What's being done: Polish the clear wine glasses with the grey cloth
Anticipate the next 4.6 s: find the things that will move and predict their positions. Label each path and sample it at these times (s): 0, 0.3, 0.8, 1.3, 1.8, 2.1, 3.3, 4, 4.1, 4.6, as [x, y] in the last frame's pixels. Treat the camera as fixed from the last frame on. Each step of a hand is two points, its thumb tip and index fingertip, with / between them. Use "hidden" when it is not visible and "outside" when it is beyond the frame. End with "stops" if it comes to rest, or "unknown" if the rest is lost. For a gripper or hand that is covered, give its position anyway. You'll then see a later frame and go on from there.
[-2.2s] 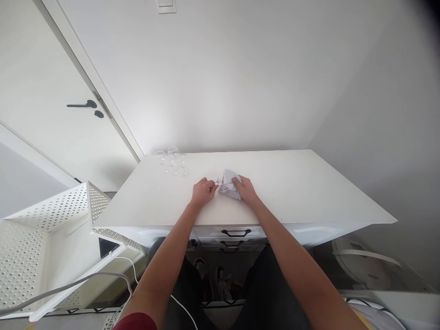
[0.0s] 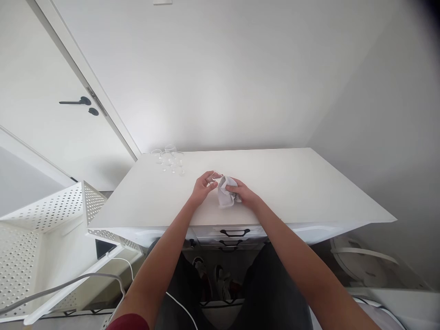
grey cloth: [227, 192] [220, 193] [221, 196] [224, 188] [224, 186] [227, 194] [229, 181] [233, 182] [232, 181] [228, 183]
left hand: [218, 183]/[218, 176] [213, 178]/[211, 175] [216, 183]/[214, 174] [216, 180]/[212, 173] [217, 181]/[213, 172] [218, 182]/[215, 174] [224, 191]/[221, 176] [224, 191]/[221, 177] [224, 191]/[221, 177] [219, 183]/[215, 173]
right hand: [226, 187]/[223, 185] [222, 195]/[225, 197] [221, 196]/[221, 195] [219, 190]/[222, 190] [221, 188]/[222, 189] [225, 183]/[224, 189] [229, 179]/[227, 172] [231, 179]/[233, 174] [232, 179]/[232, 172] [229, 179]/[229, 179]

